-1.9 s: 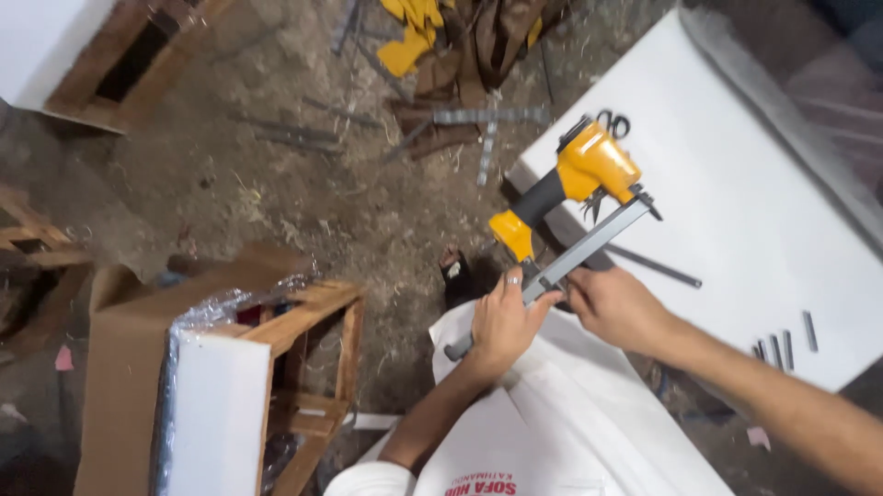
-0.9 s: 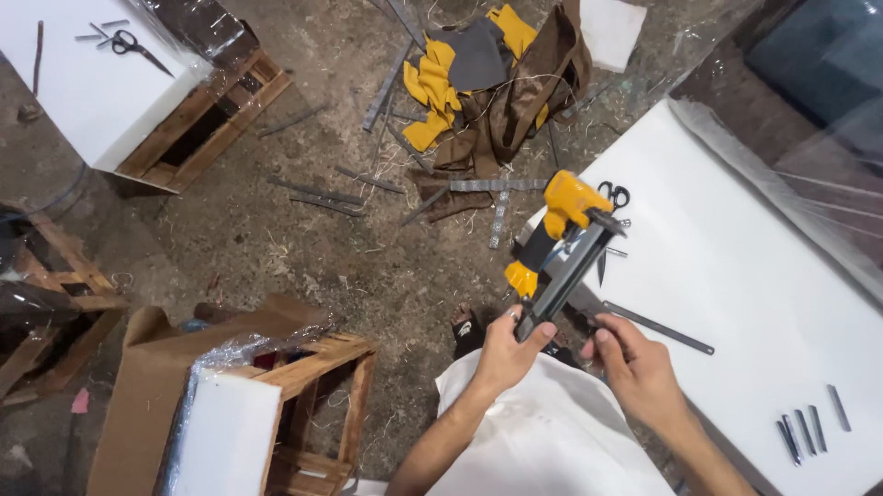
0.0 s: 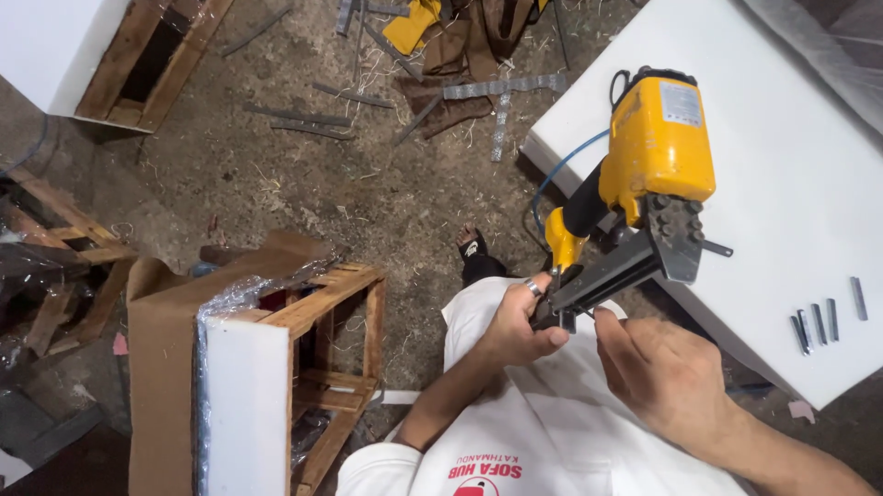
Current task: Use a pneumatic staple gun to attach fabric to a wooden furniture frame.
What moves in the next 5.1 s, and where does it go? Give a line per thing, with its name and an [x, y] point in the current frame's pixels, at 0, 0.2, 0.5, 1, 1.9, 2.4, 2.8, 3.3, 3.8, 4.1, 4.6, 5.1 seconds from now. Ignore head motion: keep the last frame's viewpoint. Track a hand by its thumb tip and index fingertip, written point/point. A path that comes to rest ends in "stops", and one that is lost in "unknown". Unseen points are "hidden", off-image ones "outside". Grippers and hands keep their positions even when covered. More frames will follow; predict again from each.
yellow pneumatic staple gun: [628, 200] [626, 202] [628, 205] [628, 202] [593, 175] [574, 169] [576, 170] [568, 171] [570, 151] [574, 154] [574, 146] [557, 151]
small metal hex key: [586, 311] [584, 312] [583, 315] [582, 313] hidden hidden hidden hidden [573, 258] [581, 264] [598, 245] [584, 241]
left hand: [565, 338]/[575, 289] [565, 341]/[571, 291] [573, 339]/[571, 296] [573, 339]/[573, 287] [543, 281]/[561, 277] [545, 277]/[550, 280] [554, 284]/[544, 279] [558, 276]/[547, 262] [555, 266]/[546, 260] [550, 270]/[548, 278] [563, 269]/[557, 263] [554, 269]/[553, 260]
right hand: [609, 339]/[601, 315] [608, 341]/[597, 315] [619, 351]/[601, 317] [621, 345]/[601, 310] [560, 301]/[595, 289] [558, 292]/[585, 294] [560, 295]/[586, 313] [582, 298]/[588, 304] [572, 270]/[583, 276] [585, 275]/[591, 277] [606, 255]/[606, 247] [591, 260]/[593, 250]

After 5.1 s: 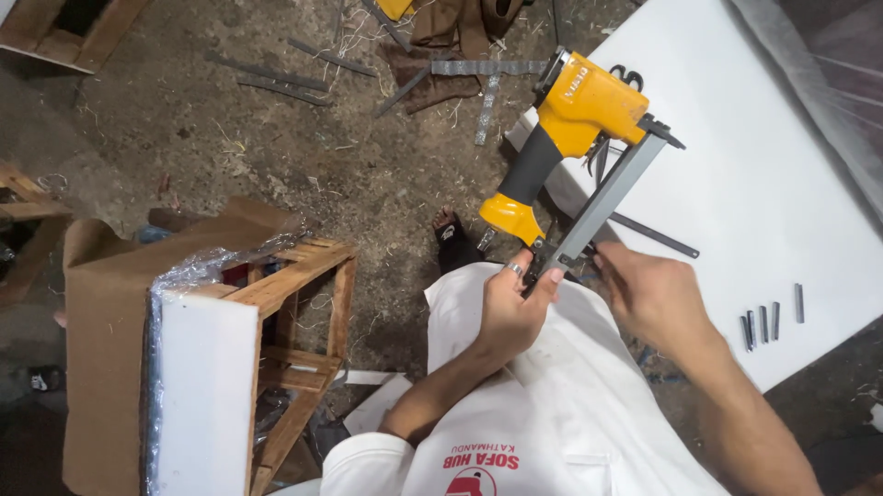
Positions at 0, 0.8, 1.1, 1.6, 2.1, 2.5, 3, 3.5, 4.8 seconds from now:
yellow pneumatic staple gun: [573, 152] [570, 148] [575, 148] [579, 151] [582, 154] [575, 150] [565, 139] [580, 137] [616, 195]
small metal hex key: [592, 247] [574, 272] [574, 267] [576, 263] [575, 265] [571, 257] hidden hidden [578, 318]
left hand: [559, 273]/[556, 263] [552, 273]/[548, 266] [555, 273]/[547, 265] [557, 274]/[544, 262] [559, 274]/[545, 263] [556, 270]/[540, 252] [548, 262]/[530, 238] [551, 264]/[537, 242] [565, 352]/[561, 302]
right hand: [598, 267]/[600, 256] [584, 288]/[583, 274] [588, 286]/[582, 267] [593, 288]/[589, 268] [601, 292]/[589, 264] [596, 290]/[584, 260] [584, 289]/[576, 258] [573, 263]/[570, 255] [592, 345]/[592, 318]

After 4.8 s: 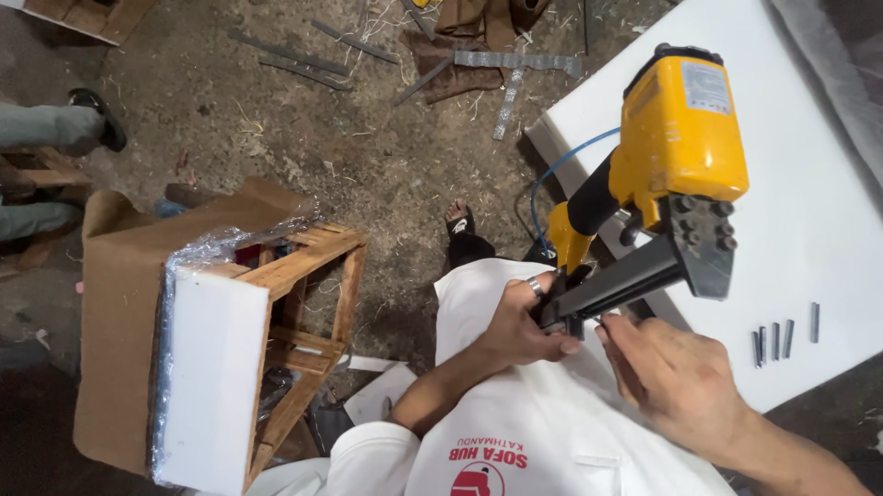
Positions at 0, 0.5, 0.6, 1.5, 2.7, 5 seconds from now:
yellow pneumatic staple gun: [646, 196] [656, 199] [653, 198] [648, 205] [627, 203] hidden
left hand: [580, 351]/[578, 301] [589, 356]/[575, 309] [589, 354]/[573, 310] [592, 359]/[573, 315] [581, 351]/[569, 311] outside
right hand: [609, 346]/[611, 319] [623, 359]/[614, 320] [618, 357]/[618, 316] [635, 362]/[616, 327] [602, 355]/[596, 326] unknown

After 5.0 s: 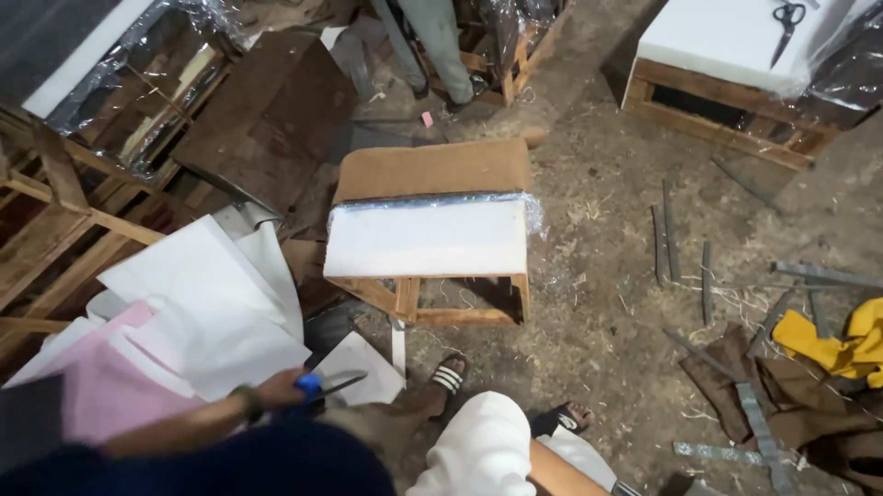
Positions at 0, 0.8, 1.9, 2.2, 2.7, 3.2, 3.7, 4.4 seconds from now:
left hand: [306, 396]/[318, 379] outside outside outside outside outside outside outside

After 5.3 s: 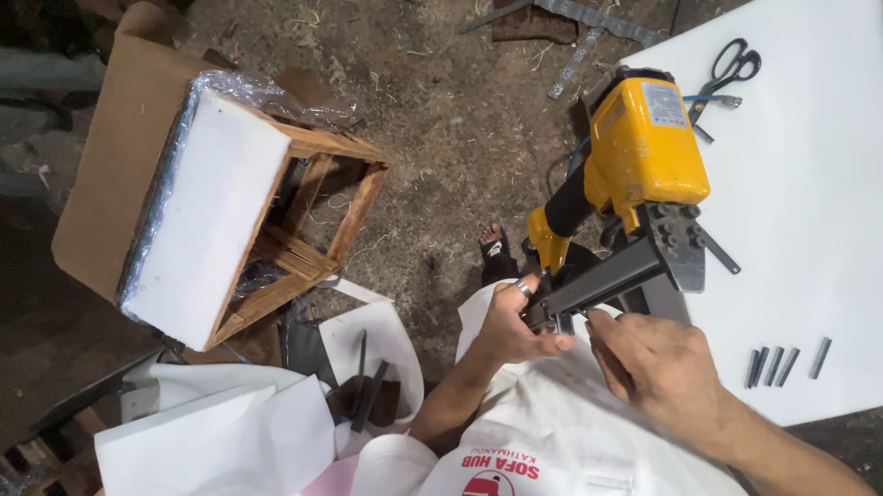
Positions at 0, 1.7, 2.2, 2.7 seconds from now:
yellow pneumatic staple gun: [621, 196] hidden hidden [610, 117]

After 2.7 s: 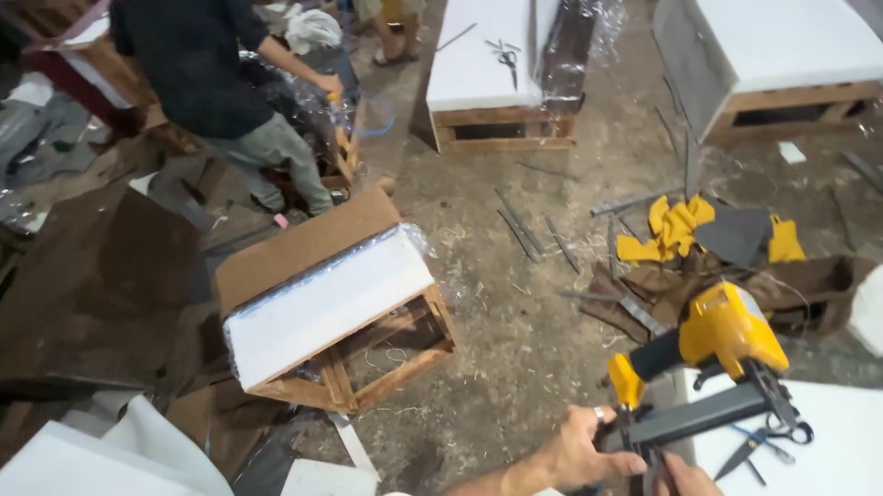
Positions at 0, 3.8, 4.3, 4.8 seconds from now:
yellow pneumatic staple gun: [704, 358] hidden hidden [635, 341]

